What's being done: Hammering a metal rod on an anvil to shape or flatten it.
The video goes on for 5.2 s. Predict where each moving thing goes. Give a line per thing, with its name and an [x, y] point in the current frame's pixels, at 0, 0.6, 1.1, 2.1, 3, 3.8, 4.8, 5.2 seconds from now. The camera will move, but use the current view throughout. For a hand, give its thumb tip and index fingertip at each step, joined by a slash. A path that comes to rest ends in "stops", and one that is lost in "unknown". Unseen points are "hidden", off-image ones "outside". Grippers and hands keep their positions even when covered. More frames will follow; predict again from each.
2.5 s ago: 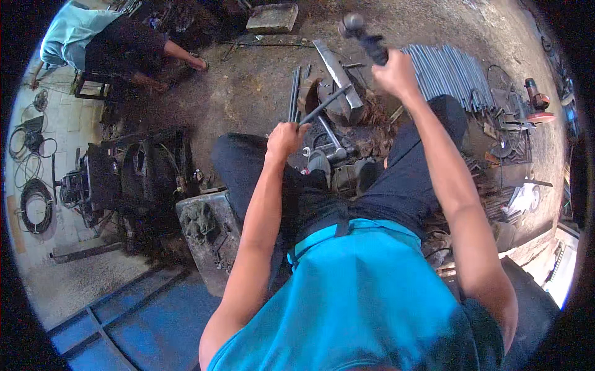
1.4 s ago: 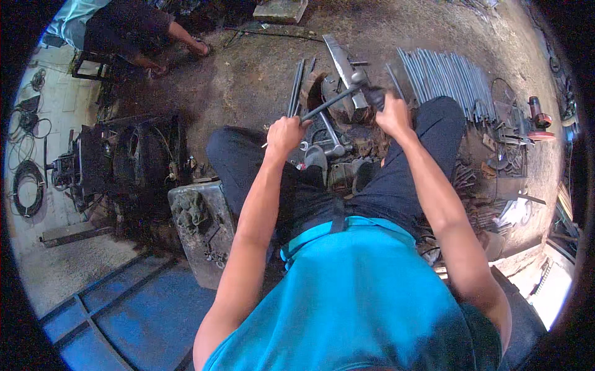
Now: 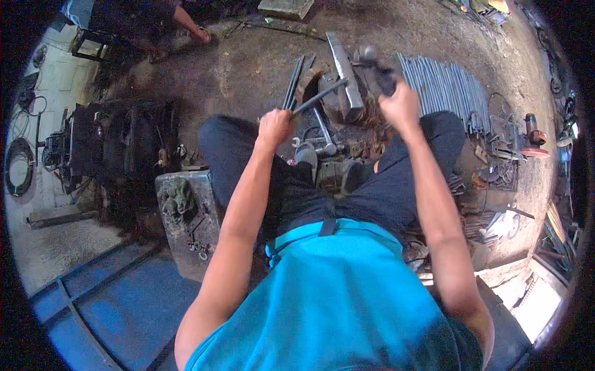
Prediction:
ball-peen hammer with black wrapped handle: [381, 74] [368, 84] [397, 47] [384, 25] [393, 55] [375, 78] [421, 44] [387, 68]
right hand: [382, 92]/[392, 87] [375, 102]/[382, 97] [386, 72]/[395, 69] [382, 48]/[394, 47] [382, 75]/[391, 69] [374, 98]/[382, 92] [401, 8]/[412, 21] [390, 90]/[397, 83]

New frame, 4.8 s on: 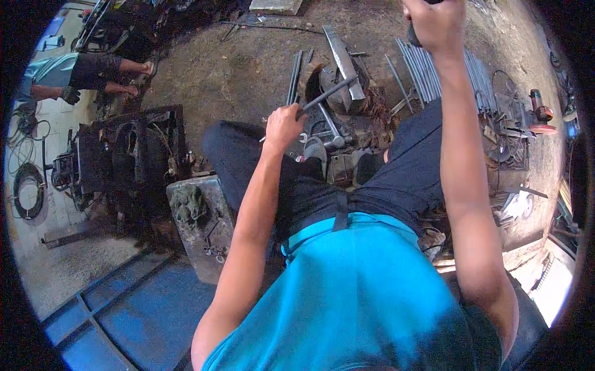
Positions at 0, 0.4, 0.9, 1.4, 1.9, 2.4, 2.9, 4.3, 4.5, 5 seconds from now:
ball-peen hammer with black wrapped handle: [416, 28] [386, 56] [380, 80] [427, 10] [396, 6] [378, 65] [416, 29] [396, 60] [392, 33] [405, 16]
gray metal rod with flattened tip: [318, 99] [321, 101] [321, 99] [316, 97] [316, 94] [323, 101] [321, 98] [325, 99] [311, 83] [325, 89]
left hand: [305, 118]/[295, 114] [307, 115]/[297, 112] [305, 116]/[296, 112] [304, 114]/[293, 114] [304, 117]/[292, 116] [300, 122]/[298, 119] [299, 122]/[300, 118] [317, 121]/[303, 128] [311, 114]/[301, 121] [314, 105]/[303, 123]
right hand: outside/[404, 6] [391, 78]/[397, 70] [381, 90]/[388, 84] [390, 18]/[400, 25] [383, 19]/[398, 13] [379, 84]/[384, 80] [390, 43]/[397, 39] [389, 68]/[395, 66] [387, 60]/[396, 54] unknown

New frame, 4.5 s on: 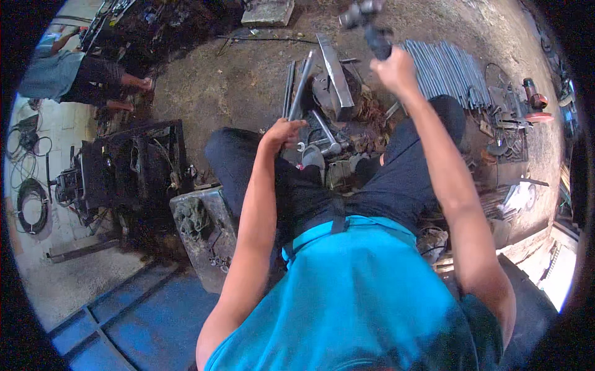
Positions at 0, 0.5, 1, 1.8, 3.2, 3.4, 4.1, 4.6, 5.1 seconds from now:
ball-peen hammer with black wrapped handle: [374, 36] [384, 18] outside [362, 32] [386, 19] [355, 56] [339, 59] outside [364, 42]
gray metal rod with flattened tip: [300, 93] [314, 98] [313, 101] [312, 102] [312, 104] [311, 91] [312, 110] [308, 104] [304, 102]

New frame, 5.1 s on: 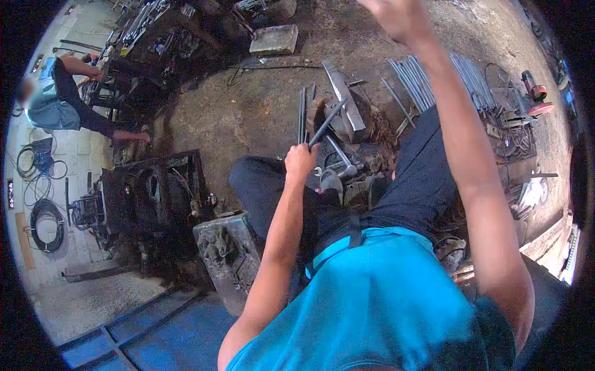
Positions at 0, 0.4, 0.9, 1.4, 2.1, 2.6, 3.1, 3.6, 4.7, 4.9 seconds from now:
ball-peen hammer with black wrapped handle: [374, 68] [372, 93] [399, 25] [390, 17] [439, 27] [359, 94] [378, 16] [402, 6] [377, 70] [374, 103]
gray metal rod with flattened tip: [323, 128] [325, 128] [326, 121] [324, 115] [305, 115] [324, 123] [329, 129] [322, 120] [329, 129] [283, 116]
left hand: [318, 146]/[306, 152] [321, 150]/[309, 155] [314, 147]/[305, 151] [318, 144]/[307, 145] [308, 142]/[300, 146] [319, 147]/[311, 148] [319, 152]/[310, 153] [313, 145]/[305, 149] [321, 150]/[313, 152] [302, 135]/[299, 141]
right hand: outside [380, 112]/[385, 99] [375, 46]/[382, 42] [390, 43]/[399, 37] [419, 51]/[423, 55] [367, 110]/[374, 102] [365, 38]/[376, 30] [378, 7]/[392, 11] [378, 86]/[383, 79] [393, 121]/[395, 115]

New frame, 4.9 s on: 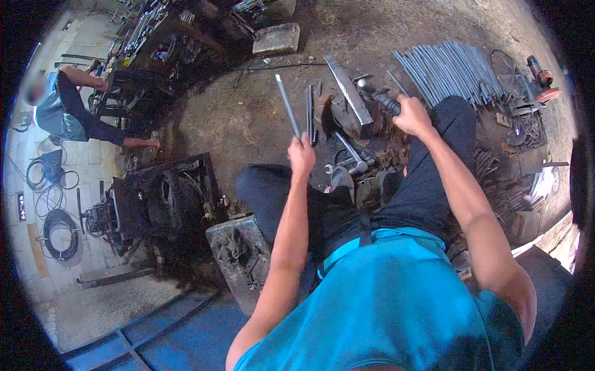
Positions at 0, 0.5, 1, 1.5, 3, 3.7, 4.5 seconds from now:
ball-peen hammer with black wrapped handle: [382, 97] [380, 22] [392, 25] [369, 89] [381, 76] [382, 88] [379, 60]
gray metal rod with flattened tip: [291, 114] [330, 119] [339, 118] [331, 122] [334, 121] [342, 125] [324, 116]
left hand: [310, 133]/[308, 138] [325, 140]/[321, 151] [329, 144]/[319, 150] [330, 147]/[320, 153] [328, 145]/[319, 150] [334, 144]/[326, 154] [333, 142]/[328, 148]
right hand: [401, 115]/[403, 108] [365, 41]/[383, 41] [387, 46]/[398, 42] [380, 105]/[386, 98] [383, 96]/[390, 91] [384, 109]/[391, 103] [385, 85]/[394, 78]

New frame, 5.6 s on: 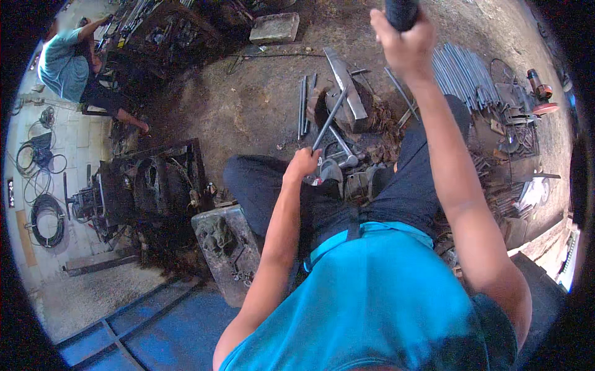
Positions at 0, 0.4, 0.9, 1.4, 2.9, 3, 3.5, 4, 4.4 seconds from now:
ball-peen hammer with black wrapped handle: [401, 11] [364, 38] [372, 83] [388, 28] [369, 89] [369, 89] [368, 89] [368, 89] hidden
gray metal rod with flattened tip: [326, 125] [320, 107] [331, 122] [323, 120] [316, 122] [314, 121] [316, 120] [317, 119] [328, 117]
left hand: [320, 150]/[310, 156] [315, 138]/[304, 145] [319, 148]/[310, 151] [310, 146]/[302, 151] [308, 151]/[299, 159] [308, 150]/[299, 158] [308, 149]/[297, 157] [307, 151]/[297, 161] [309, 168]/[310, 179]
right hand: [368, 26]/[380, 8] [370, 67]/[380, 62] [374, 98]/[382, 93] [378, 65]/[387, 68] [372, 75]/[373, 80] [373, 74]/[374, 79] [364, 88]/[376, 75] [375, 75]/[385, 69] [381, 40]/[330, 52]

